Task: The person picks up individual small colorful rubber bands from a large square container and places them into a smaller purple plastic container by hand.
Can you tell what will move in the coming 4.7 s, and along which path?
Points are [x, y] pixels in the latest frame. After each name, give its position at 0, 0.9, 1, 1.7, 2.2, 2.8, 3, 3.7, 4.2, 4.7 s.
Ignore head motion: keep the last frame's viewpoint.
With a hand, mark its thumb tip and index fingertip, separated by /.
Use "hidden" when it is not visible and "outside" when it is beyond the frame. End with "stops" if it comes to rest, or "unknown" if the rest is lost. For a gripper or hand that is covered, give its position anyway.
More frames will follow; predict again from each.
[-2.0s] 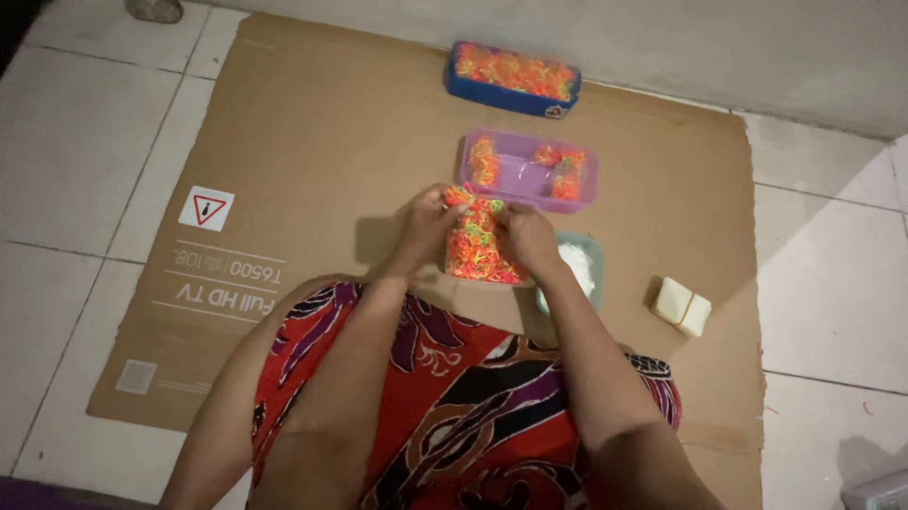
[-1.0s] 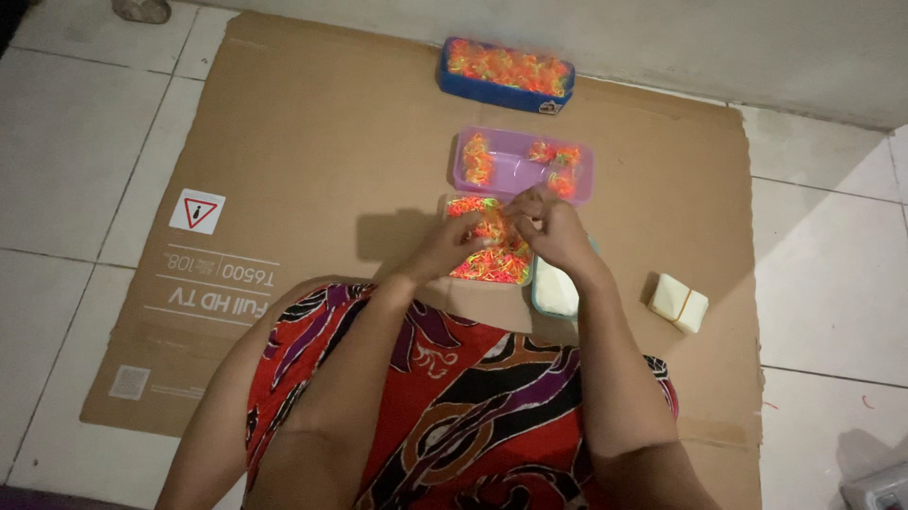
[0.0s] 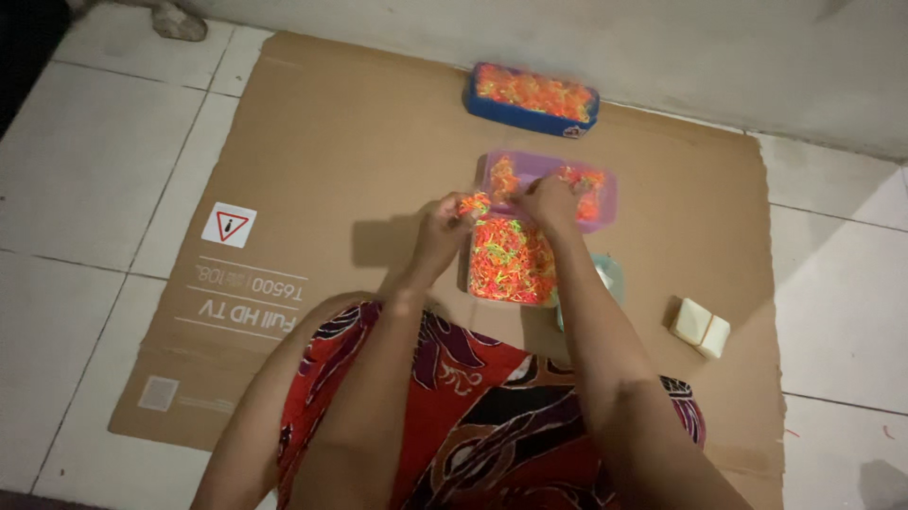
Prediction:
small clear plastic bag of rubber bands: [472, 205] [519, 239] [521, 242] [529, 242] [527, 239] [569, 180] [553, 175] [534, 168] stops
left hand: [483, 215]/[482, 206] [523, 255]/[519, 230] [528, 260]/[530, 234] [535, 258]/[533, 230] [528, 247]/[523, 240] [490, 221]/[496, 211] [475, 215]/[486, 205] stops
right hand: [510, 196]/[525, 200] [547, 225]/[542, 220] [553, 227]/[547, 220] [542, 240]/[551, 217] [546, 245]/[547, 233] [587, 184]/[588, 182] [568, 170]/[568, 169] [550, 161]/[554, 153] [552, 158]/[549, 148] [550, 166]/[556, 139]

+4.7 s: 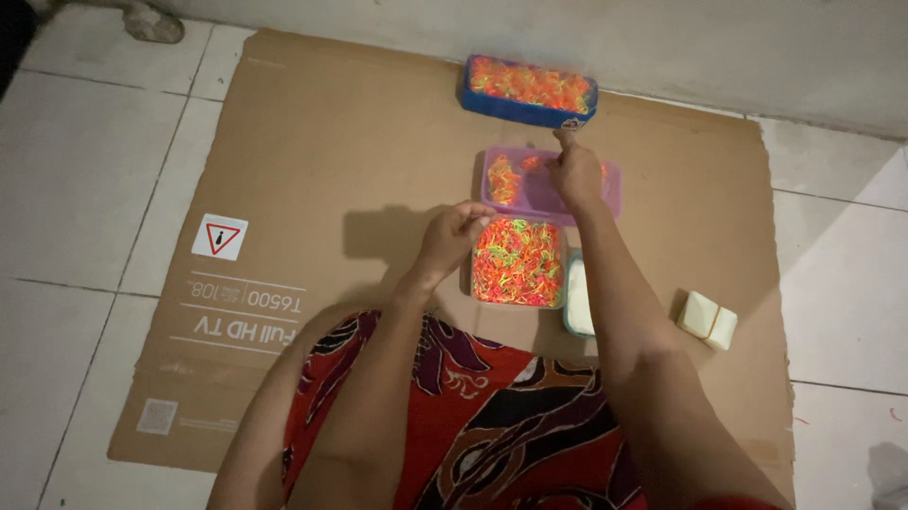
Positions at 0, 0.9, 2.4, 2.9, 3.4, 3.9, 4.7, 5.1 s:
small clear plastic bag of rubber bands: hidden hidden [537, 242] [532, 257] [533, 256] [530, 251] [516, 239] [512, 245]
left hand: [486, 220]/[496, 211] [507, 254]/[515, 243] [534, 249]/[522, 212] [527, 262]/[534, 255] [524, 256]/[521, 251] [522, 251]/[520, 260] [499, 231]/[509, 225] [501, 241]/[513, 233]
right hand: [551, 161]/[556, 133] [594, 279]/[595, 280] [542, 242]/[546, 238] [537, 267]/[532, 266] [536, 273]/[537, 265] [540, 268]/[535, 266] [544, 260]/[539, 247] [528, 260]/[521, 255]

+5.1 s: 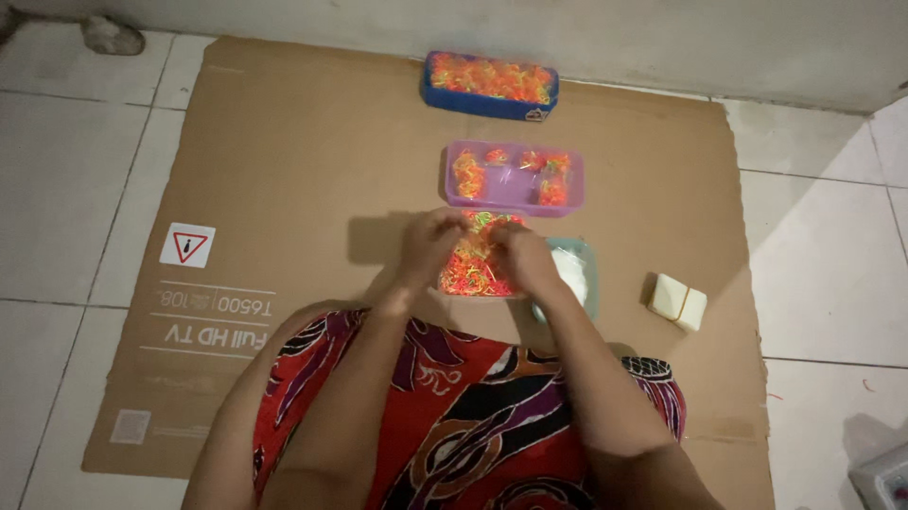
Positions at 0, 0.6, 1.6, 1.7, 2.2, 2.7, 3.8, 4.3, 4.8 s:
left hand: [458, 234]/[469, 226] [493, 249]/[490, 233] [479, 248]/[478, 236] [480, 250]/[479, 239] [484, 253]/[488, 237] [488, 239]/[495, 237] [489, 233]/[473, 252] [480, 251]/[485, 240] [466, 231]/[471, 224]
right hand: [494, 253]/[487, 248] [497, 242]/[486, 222] [509, 254]/[502, 246] [514, 251]/[508, 244] [506, 239]/[497, 228] [505, 251]/[508, 243] [509, 236]/[504, 224] [490, 241]/[483, 229] [497, 263]/[494, 257]

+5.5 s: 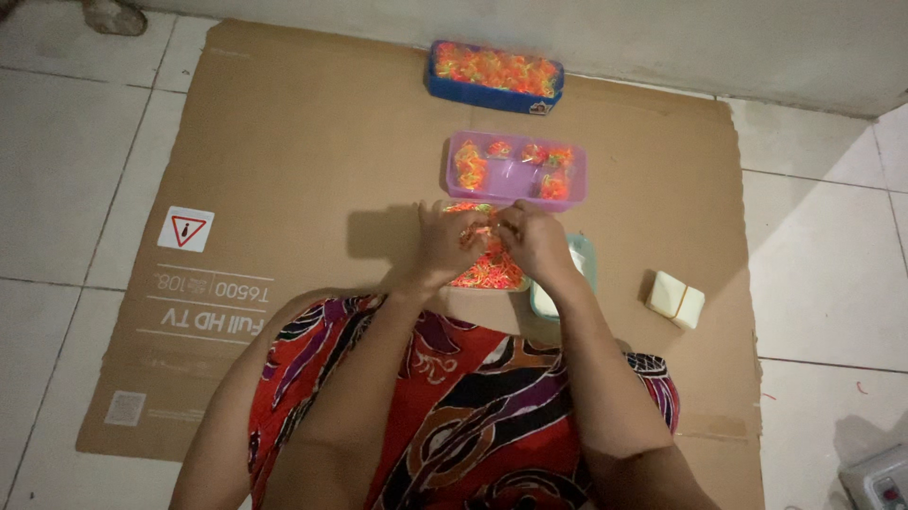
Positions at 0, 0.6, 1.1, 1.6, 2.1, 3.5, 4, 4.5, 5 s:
left hand: [484, 243]/[488, 225] [486, 236]/[493, 219] [501, 255]/[505, 212] [504, 246]/[500, 226] [485, 218]/[481, 213] [490, 242]/[485, 224] [485, 231]/[473, 214] [476, 227]/[472, 214] [492, 247]/[491, 230]
right hand: [497, 233]/[498, 228] [503, 242]/[501, 233] [501, 234]/[501, 229] [517, 197]/[508, 198] [492, 254]/[494, 249] [522, 213]/[516, 204] [491, 255]/[501, 241] [512, 236]/[509, 231] [506, 225]/[506, 220]

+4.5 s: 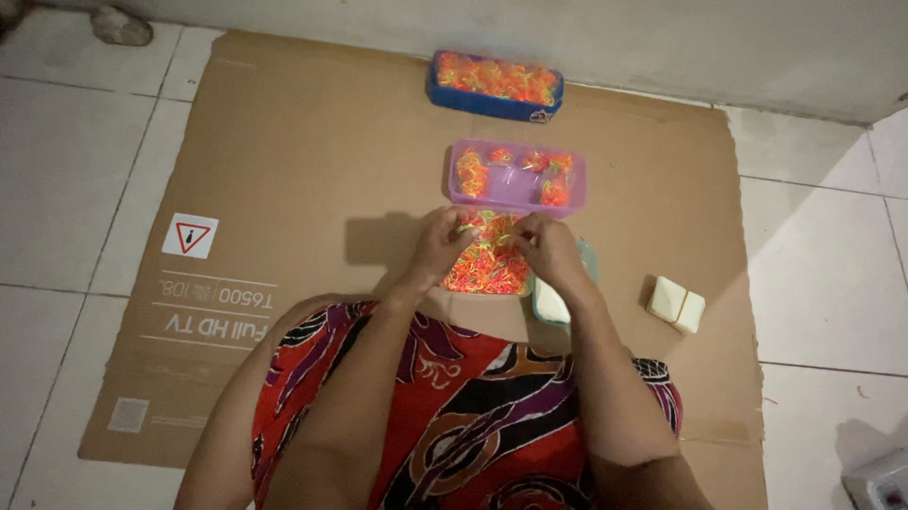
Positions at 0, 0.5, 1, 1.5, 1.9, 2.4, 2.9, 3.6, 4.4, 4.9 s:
small clear plastic bag of rubber bands: [475, 229] [493, 237] [491, 235] [490, 231] [489, 235] [475, 229] [480, 230] [497, 234] [507, 163] [504, 164]
left hand: [480, 234]/[475, 222] [495, 254]/[494, 237] [489, 247]/[490, 233] [486, 246]/[482, 230] [501, 247]/[491, 232] [473, 223]/[474, 215] [471, 222]/[473, 209] [486, 225]/[490, 221] [447, 200]/[459, 192] [448, 206]/[460, 193]
right hand: [515, 243]/[512, 238] [509, 232]/[509, 227] [513, 236]/[507, 229] [511, 232]/[507, 221] [506, 241]/[500, 230] [494, 261]/[498, 255] [507, 257]/[507, 247] [508, 236]/[510, 229] [517, 158]/[514, 156] [518, 160]/[525, 151]

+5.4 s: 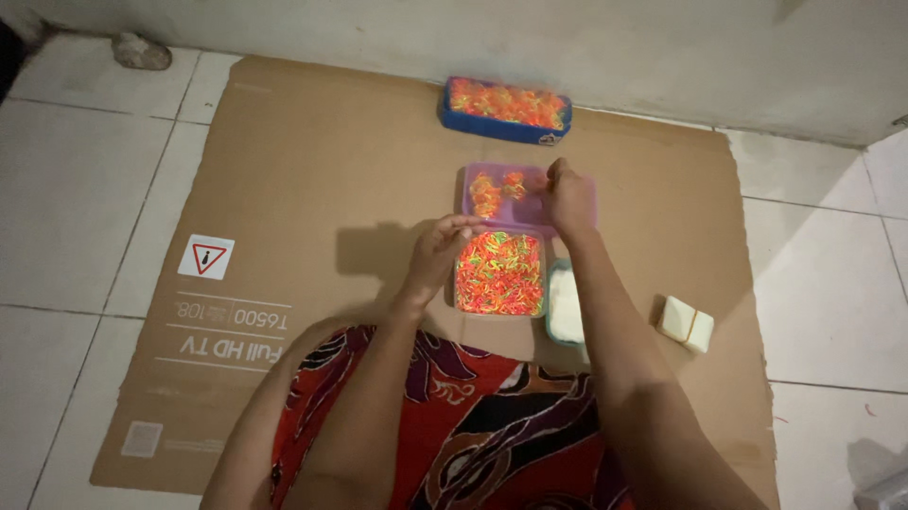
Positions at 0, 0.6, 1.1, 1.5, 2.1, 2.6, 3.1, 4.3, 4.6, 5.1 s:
small empty clear plastic bag: hidden hidden [592, 297] [590, 299] [506, 250] [513, 253] [512, 257] [508, 285] [503, 275] [505, 276]
left hand: [468, 230]/[480, 217] [470, 255]/[482, 244] [512, 305]/[517, 294] [515, 307]/[526, 299] [497, 262]/[491, 236] [507, 275]/[488, 235] [502, 259]/[489, 257] [502, 294]/[507, 289] [500, 275]/[497, 285] [507, 279]/[510, 271]
right hand: [546, 188]/[553, 178] [568, 288]/[569, 287] [604, 293]/[604, 296] [602, 288]/[601, 289] [527, 248]/[525, 240] [524, 249]/[522, 246] [512, 254]/[514, 255] [515, 296]/[512, 294] [508, 298]/[504, 296] [507, 298]/[502, 292]

